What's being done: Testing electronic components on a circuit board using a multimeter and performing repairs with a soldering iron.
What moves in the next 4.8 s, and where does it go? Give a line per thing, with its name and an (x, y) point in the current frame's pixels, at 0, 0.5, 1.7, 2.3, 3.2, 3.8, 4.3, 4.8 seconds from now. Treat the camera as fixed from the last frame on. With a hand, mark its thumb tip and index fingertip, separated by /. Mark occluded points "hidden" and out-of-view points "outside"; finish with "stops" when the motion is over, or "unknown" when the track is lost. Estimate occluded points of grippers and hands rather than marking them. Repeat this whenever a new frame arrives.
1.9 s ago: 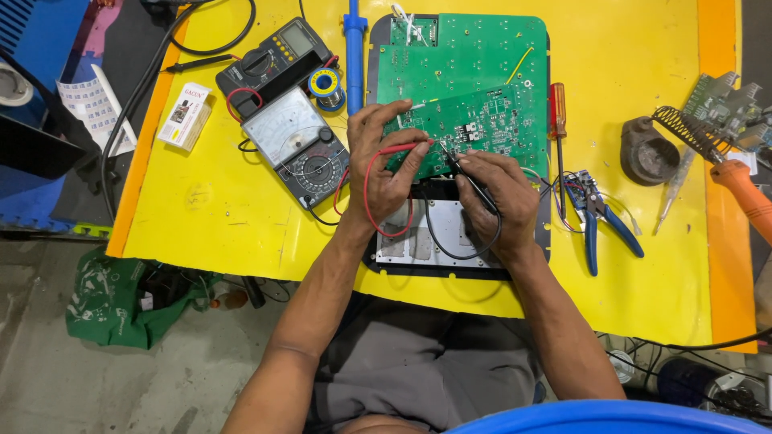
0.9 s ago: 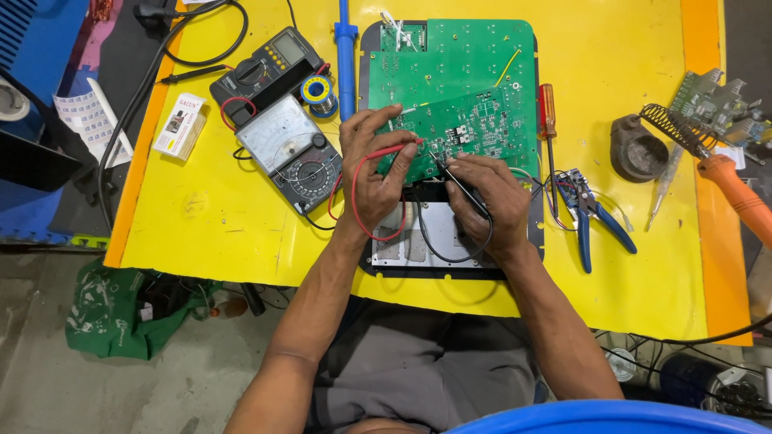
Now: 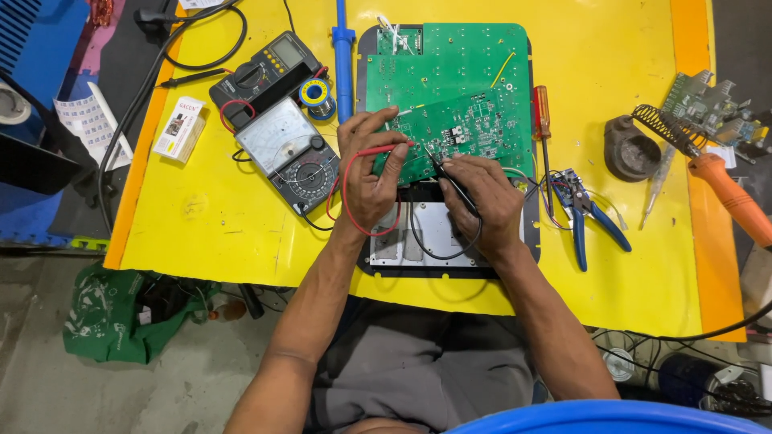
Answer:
red multimeter probe: (386, 148) (362, 143) (349, 136) (347, 150) (344, 158) (348, 163) stops
black multimeter probe: (456, 188) (452, 194) (468, 195) (442, 208) (434, 203) (423, 216) stops
small green circuit board: (449, 136) (447, 135) (440, 138) (437, 138) (427, 138) stops
left hand: (403, 145)/(407, 139) (377, 138)/(387, 133) (363, 134)/(373, 127) (366, 157)/(373, 164) (366, 169)/(372, 170) (369, 174)/(373, 177) stops
right hand: (441, 178)/(443, 168) (435, 189)/(436, 176) (448, 189)/(451, 175) (425, 205)/(421, 191) (415, 199)/(415, 188) (408, 215)/(406, 206) stops

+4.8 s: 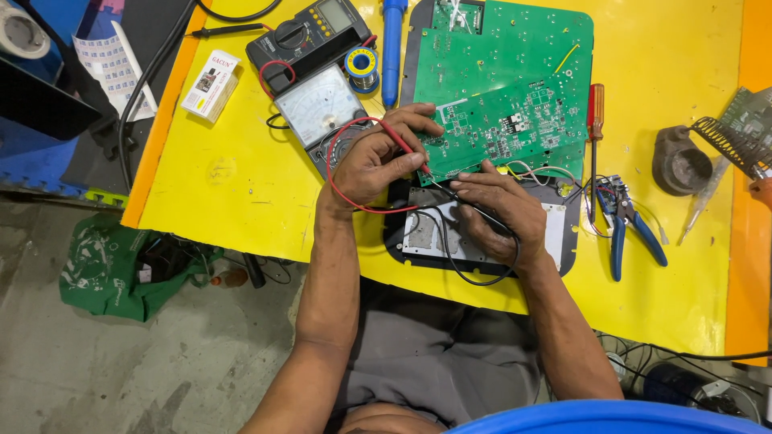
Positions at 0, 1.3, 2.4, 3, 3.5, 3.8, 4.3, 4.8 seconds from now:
red multimeter probe: (403, 145) (405, 145) (422, 148) stops
black multimeter probe: (475, 207) (492, 213) (506, 206) (494, 204) stops
left hand: (426, 158)/(428, 163) (427, 158)/(431, 160) (445, 157)/(448, 154) stops
right hand: (461, 204)/(458, 195) (476, 212)/(472, 202) (488, 194)/(491, 185) (473, 196)/(476, 185) stops

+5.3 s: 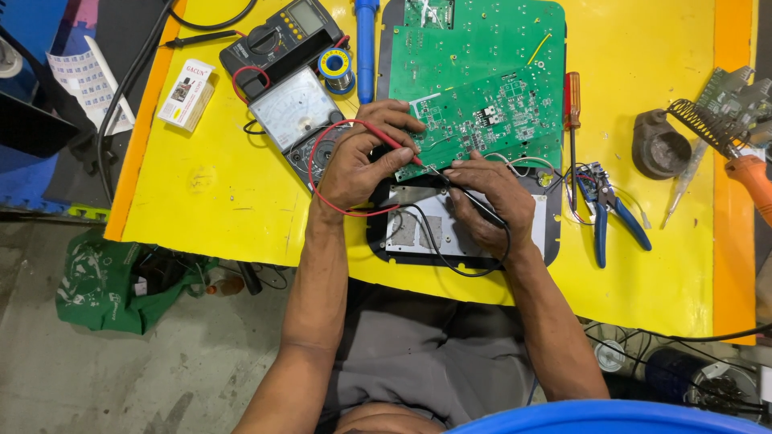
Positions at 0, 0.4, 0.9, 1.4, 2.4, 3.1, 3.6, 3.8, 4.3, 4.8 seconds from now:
red multimeter probe: (392, 143) (390, 142) (390, 142) (390, 142) (419, 102) (431, 104) (436, 107) (442, 123) stops
black multimeter probe: (470, 197) (467, 198) (466, 197) (466, 197) (517, 157) (507, 170) stops
small green circuit board: (473, 122) (473, 122) (472, 122) (472, 122) (474, 118) (480, 116) (497, 116) (499, 114) (496, 114) (492, 113)
left hand: (414, 152)/(419, 151) (410, 152)/(415, 153) (412, 151)/(417, 151) (412, 151)/(417, 151) (443, 111)/(438, 106) (454, 101)/(457, 97) (464, 103)/(466, 106) (469, 119)/(470, 121) stops
right hand: (449, 188)/(449, 178) (447, 192)/(447, 181) (445, 190)/(446, 179) (446, 189)/(447, 179) (490, 144)/(494, 133) (481, 151)/(482, 144) (493, 149)/(495, 142) (493, 149)/(496, 142) (490, 149)/(492, 141) (487, 148)/(489, 141)

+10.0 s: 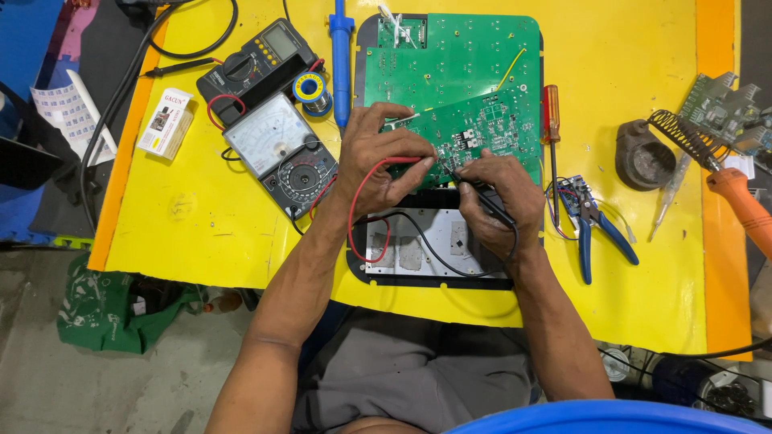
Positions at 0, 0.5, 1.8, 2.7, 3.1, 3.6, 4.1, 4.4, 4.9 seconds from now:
black multimeter probe: (490, 203) (489, 203) (494, 202) (495, 208) (495, 209) (498, 192) stops
left hand: (433, 159)/(435, 157) (432, 160)/(434, 157) (432, 158)/(436, 157) (435, 167)/(433, 166) (434, 167)/(434, 166) (424, 151)/(432, 147) (417, 148)/(427, 142) (423, 149)/(432, 140) (428, 152)/(434, 147)
right hand: (461, 179)/(462, 175) (461, 179)/(461, 175) (467, 179)/(467, 174) (466, 184)/(466, 182) (466, 182)/(464, 182) (482, 176)/(484, 158) (478, 171)/(477, 163) (478, 175)/(474, 163) (471, 178)/(476, 163)

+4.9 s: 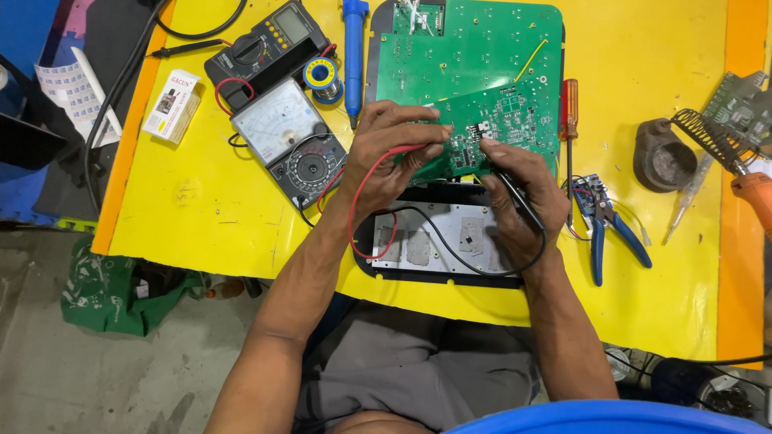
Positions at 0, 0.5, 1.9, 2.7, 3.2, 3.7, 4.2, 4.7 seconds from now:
red multimeter probe: (416, 148) (423, 164) stops
black multimeter probe: (516, 194) (515, 183) (513, 173) (514, 174) (519, 170) (520, 161) stops
left hand: (441, 145)/(448, 140) (455, 170)/(454, 163) (450, 171)/(453, 169) (450, 170)/(453, 168) (450, 170)/(453, 167) (449, 162)/(452, 159) stops
right hand: (485, 173)/(490, 158) (478, 176)/(486, 161) (477, 165)/(479, 158) (478, 163)/(478, 158) (482, 161)/(483, 157) (486, 151)/(484, 147) (480, 149)/(479, 143) (477, 150)/(475, 145)

